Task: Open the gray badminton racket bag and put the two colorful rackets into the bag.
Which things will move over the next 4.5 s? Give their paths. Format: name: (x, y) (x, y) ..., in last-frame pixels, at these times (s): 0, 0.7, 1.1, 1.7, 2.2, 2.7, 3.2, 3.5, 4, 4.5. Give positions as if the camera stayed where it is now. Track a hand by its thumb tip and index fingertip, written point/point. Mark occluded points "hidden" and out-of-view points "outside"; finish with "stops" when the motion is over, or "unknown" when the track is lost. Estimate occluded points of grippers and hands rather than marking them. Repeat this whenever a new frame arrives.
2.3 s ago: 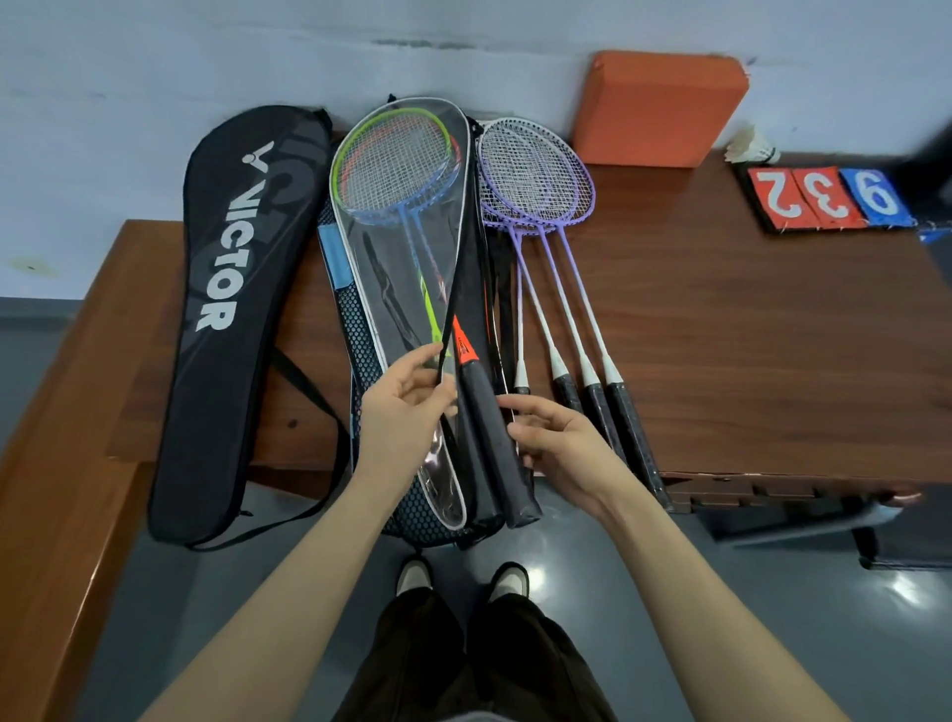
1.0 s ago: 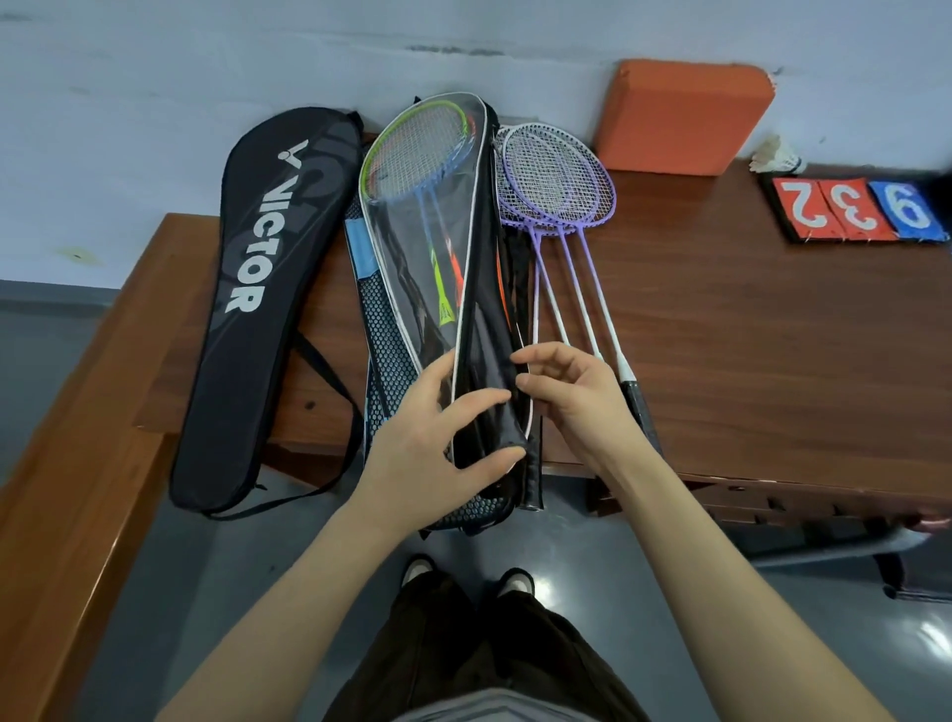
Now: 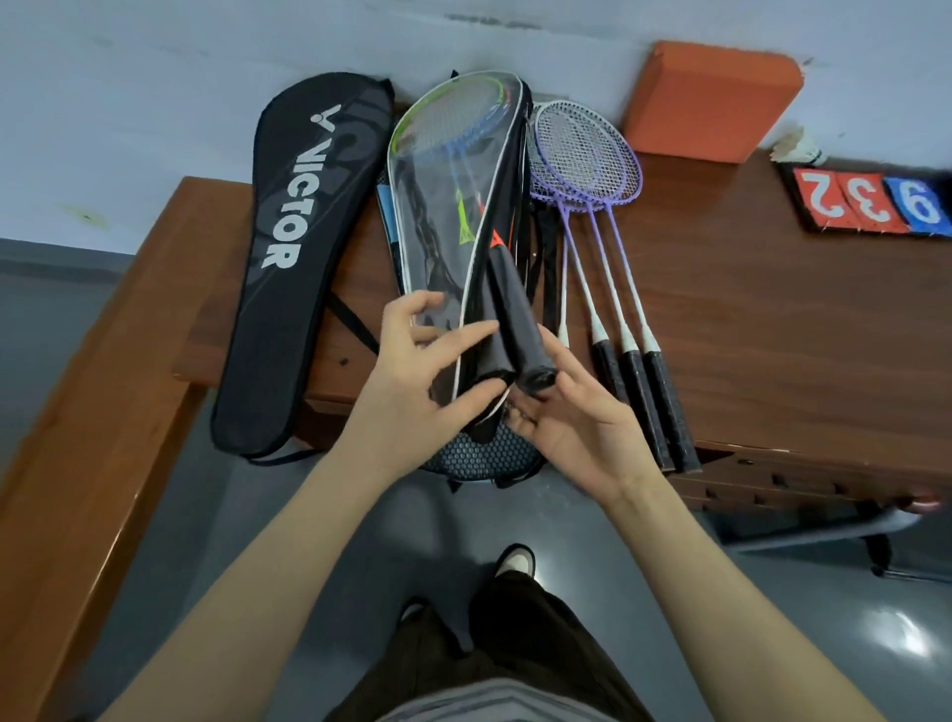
gray clear-front racket bag: (454, 238) (446, 231) (461, 229) (456, 240) (469, 257) (509, 248) (513, 244) (506, 245) (484, 251) (479, 254)
pair of green and orange rackets: (470, 201) (471, 203) (485, 205) (478, 222) (484, 243) (524, 251) (524, 249) (519, 244) (501, 249) (493, 255)
left hand: (499, 384)/(490, 327) (493, 393)/(493, 318) (509, 389)/(523, 333) (494, 394)/(494, 352) (524, 437)/(519, 384) (569, 417)/(574, 391) (576, 412)/(579, 387) (531, 343)/(524, 314) (468, 252)/(453, 231) (446, 247)/(446, 258)
right hand: (543, 370)/(513, 325) (528, 399)/(556, 331) (562, 399)/(574, 353) (554, 404)/(544, 377) (557, 439)/(549, 408) (608, 423)/(603, 412) (599, 409)/(600, 404) (577, 341)/(580, 338) (526, 257)/(552, 249) (523, 215)/(544, 209)

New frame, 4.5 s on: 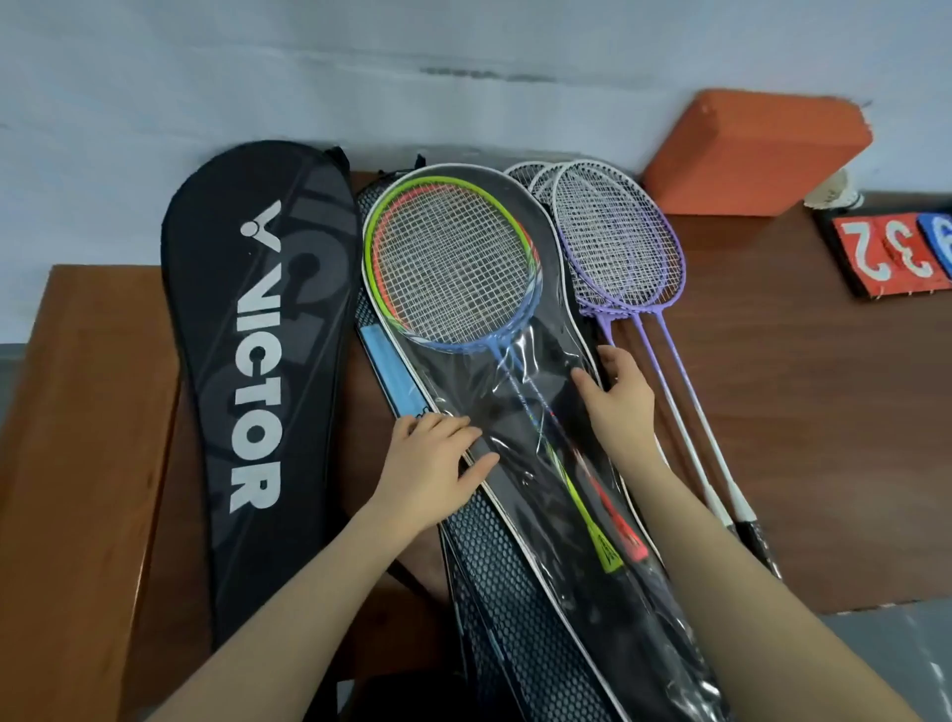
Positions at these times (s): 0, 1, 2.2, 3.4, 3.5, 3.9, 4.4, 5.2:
gray clear-front racket bag: (528, 432) (576, 395) (553, 415) (588, 473) (595, 465) (590, 431) (590, 495) (615, 490)
pair of green and orange rackets: (547, 432) (585, 446) (576, 464) (606, 493) (608, 488) (602, 453) (598, 491) (631, 490)
left hand: (497, 454)/(480, 430) (572, 257)/(561, 232) (575, 254)/(532, 196) (630, 367)/(625, 368) (638, 353)/(635, 355) (622, 291)/(625, 284) (642, 475)/(647, 470) (686, 471)/(683, 468)
right hand: (576, 368)/(596, 347) (574, 364)/(585, 313) (556, 300)/(570, 294) (658, 415)/(655, 414) (664, 414)/(664, 414) (713, 488)/(713, 490) (690, 507)/(700, 521) (710, 507)/(695, 500)

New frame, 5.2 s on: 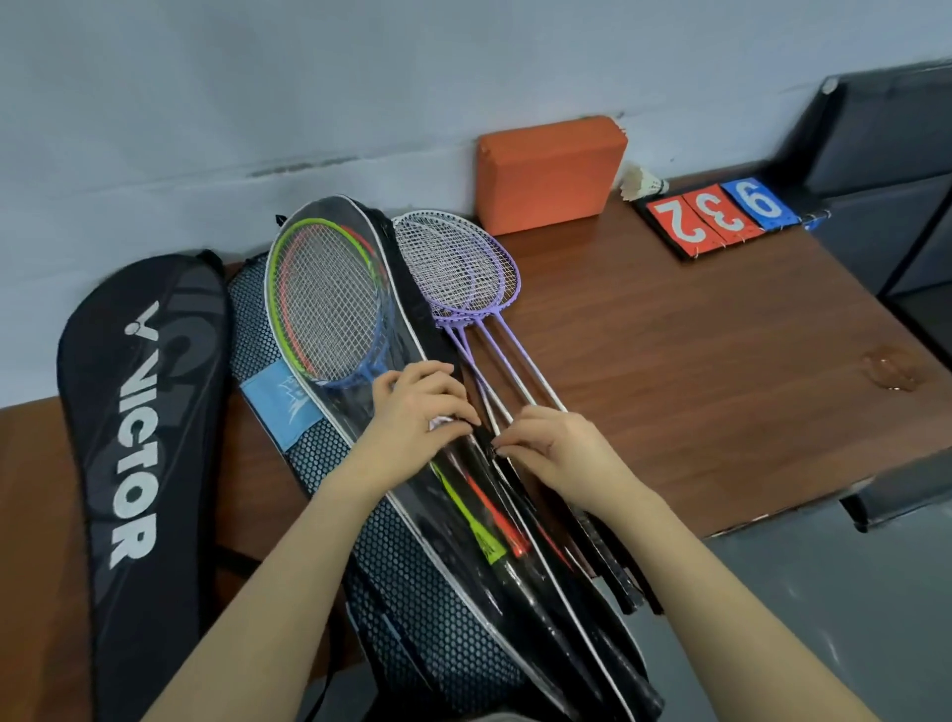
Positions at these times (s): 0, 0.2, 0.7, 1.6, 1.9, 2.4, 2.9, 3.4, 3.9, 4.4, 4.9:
gray clear-front racket bag: (416, 454) (407, 447) (423, 375) (484, 408) (497, 409) (509, 409) (459, 471) (409, 557) (353, 567) (377, 541) (387, 562)
pair of green and orange rackets: (431, 451) (422, 439) (427, 367) (490, 391) (502, 397) (510, 393) (461, 444) (404, 530) (351, 554) (380, 532) (385, 542)
left hand: (473, 422)/(480, 423) (454, 401)/(464, 403) (450, 309)/(459, 301) (567, 389)/(572, 393) (590, 402)/(595, 403) (648, 476)/(651, 435) (675, 622)/(585, 530) (573, 699)/(536, 631) outside/(448, 689) (452, 720)/(408, 666) (453, 700)/(401, 654)
right hand: (499, 448)/(492, 446) (488, 417)/(478, 420) (579, 411)/(569, 411) (677, 476)/(675, 475) (699, 483)/(694, 482) (683, 467)/(679, 461) (611, 511)/(605, 508) (591, 669)/(577, 667) (507, 719)/(496, 704) outside/(535, 718) outside

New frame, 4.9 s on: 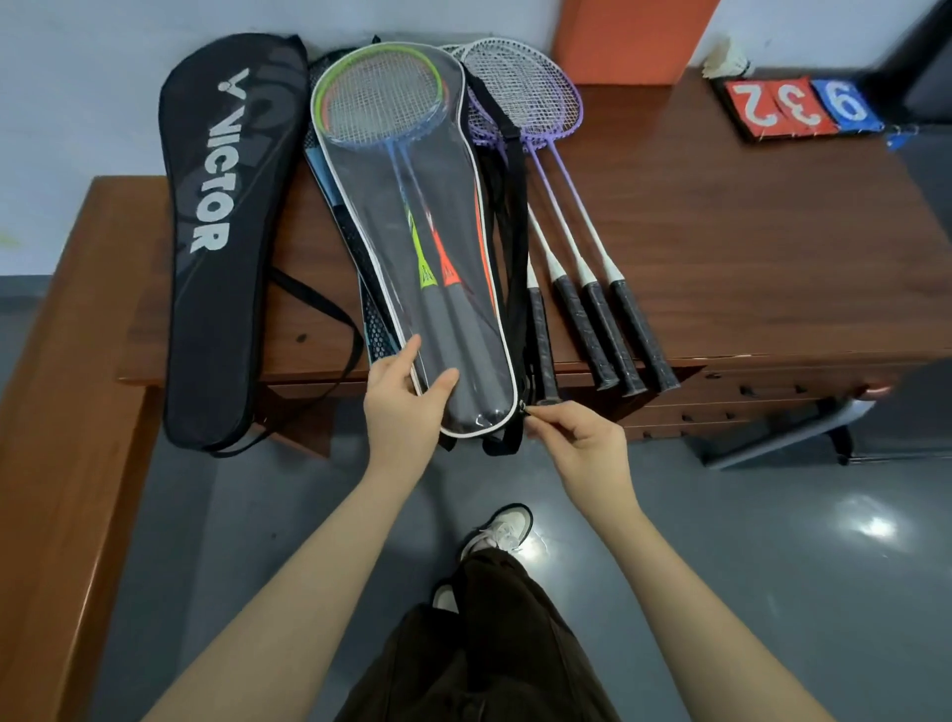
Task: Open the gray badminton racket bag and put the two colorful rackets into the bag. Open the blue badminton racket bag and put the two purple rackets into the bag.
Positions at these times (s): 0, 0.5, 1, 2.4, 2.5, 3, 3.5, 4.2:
gray clear-front racket bag: (419, 238) (399, 246) (402, 228) (190, 148) (159, 169) (153, 209) (170, 213) (201, 192)
pair of green and orange rackets: (421, 219) (405, 239) (403, 227) (206, 140) (174, 155) (167, 209) (183, 216) (204, 205)
blue mesh racket bag: (360, 268) (360, 268) (360, 268) (360, 268) (360, 268) (360, 268) (360, 268) (422, 269)
left hand: (448, 368)/(413, 332) (432, 394)/(400, 349) (397, 316)/(370, 279) (180, 194)/(176, 164) (147, 201)/(144, 174) (157, 269)/(141, 235) (198, 266)/(184, 240) (399, 251)/(379, 226)
right hand: (534, 420)/(525, 409) (491, 403)/(487, 398) (457, 274)/(470, 245) (274, 155)/(284, 120) (239, 161)/(248, 127) (231, 213)/(231, 186) (268, 245)/(275, 220) (443, 226)/(454, 206)

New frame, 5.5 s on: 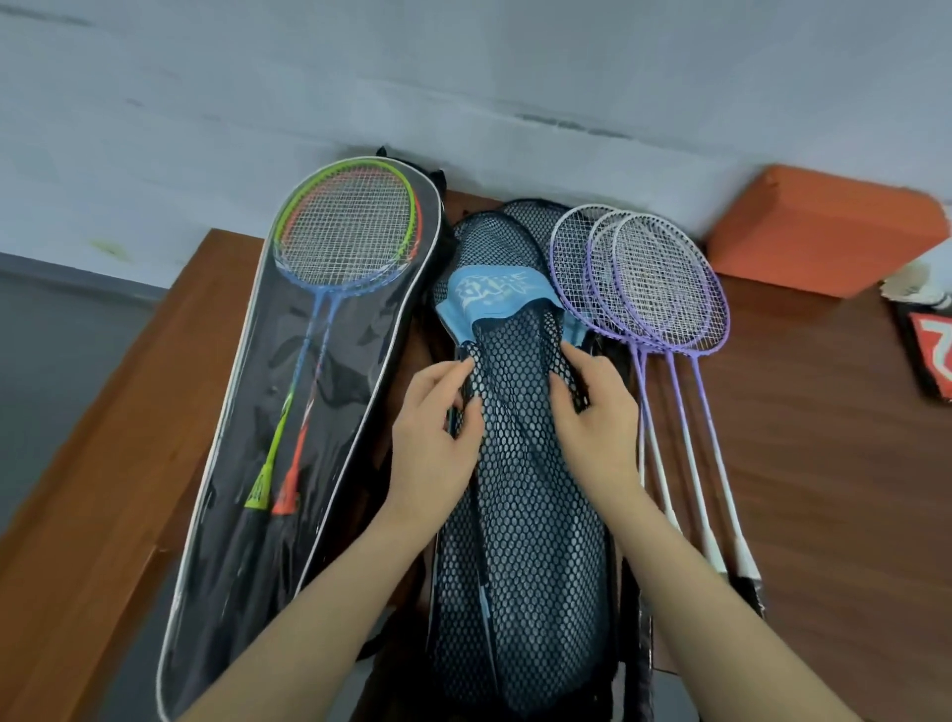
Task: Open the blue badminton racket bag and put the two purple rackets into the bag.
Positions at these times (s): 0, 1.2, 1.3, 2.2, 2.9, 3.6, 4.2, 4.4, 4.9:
blue mesh racket bag: (518, 432) (509, 463) (511, 459) (452, 484) (456, 463) (457, 475) (464, 490) (479, 476) (558, 450)
left hand: (473, 399)/(470, 355) (540, 396)/(537, 371) (533, 388)/(533, 360) (489, 329)/(489, 308) (464, 406)/(462, 411) (469, 428)/(465, 380) (484, 339)/(506, 301) (478, 333)/(492, 299) (537, 381)/(554, 364)
right hand: (558, 370)/(564, 339) (523, 449)/(534, 440) (529, 440)/(536, 433) (489, 389)/(489, 400) (509, 426)/(503, 435) (529, 421)/(507, 412) (542, 354)/(558, 368) (575, 347)/(582, 364) (606, 398)/(611, 412)

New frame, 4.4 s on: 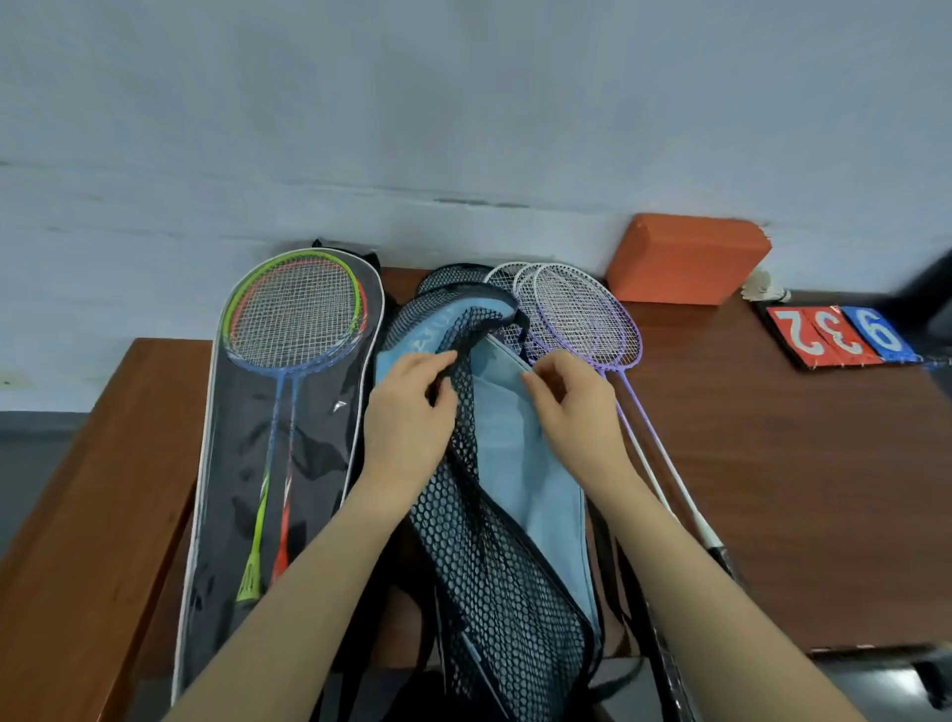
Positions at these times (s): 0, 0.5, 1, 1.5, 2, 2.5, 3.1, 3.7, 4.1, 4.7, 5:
blue mesh racket bag: (483, 476) (515, 470) (535, 458) (537, 459) (531, 451) (538, 447) (547, 473) (535, 487) (547, 488) (561, 494) (561, 501)
pair of purple rackets: (650, 447) (650, 447) (647, 446) (651, 446) (642, 439) (644, 441) (710, 463) (732, 581) (740, 592) (707, 592) (696, 592)
left hand: (447, 374)/(453, 345) (502, 409)/(513, 392) (538, 427)/(540, 401) (530, 428)/(531, 406) (529, 430)/(530, 408) (537, 426)/(538, 404) (555, 414)/(549, 391) (562, 420)/(546, 387) (592, 442)/(567, 387) (599, 468)/(595, 427) (591, 483)/(590, 442)
right hand: (528, 372)/(537, 384) (560, 416)/(567, 428) (629, 426)/(632, 417) (653, 419)/(649, 413) (624, 413)/(626, 396) (622, 403)/(616, 368) (695, 429)/(688, 378) (697, 537)/(685, 485) (682, 548)/(677, 493) (674, 556)/(644, 512) (668, 555)/(637, 509)

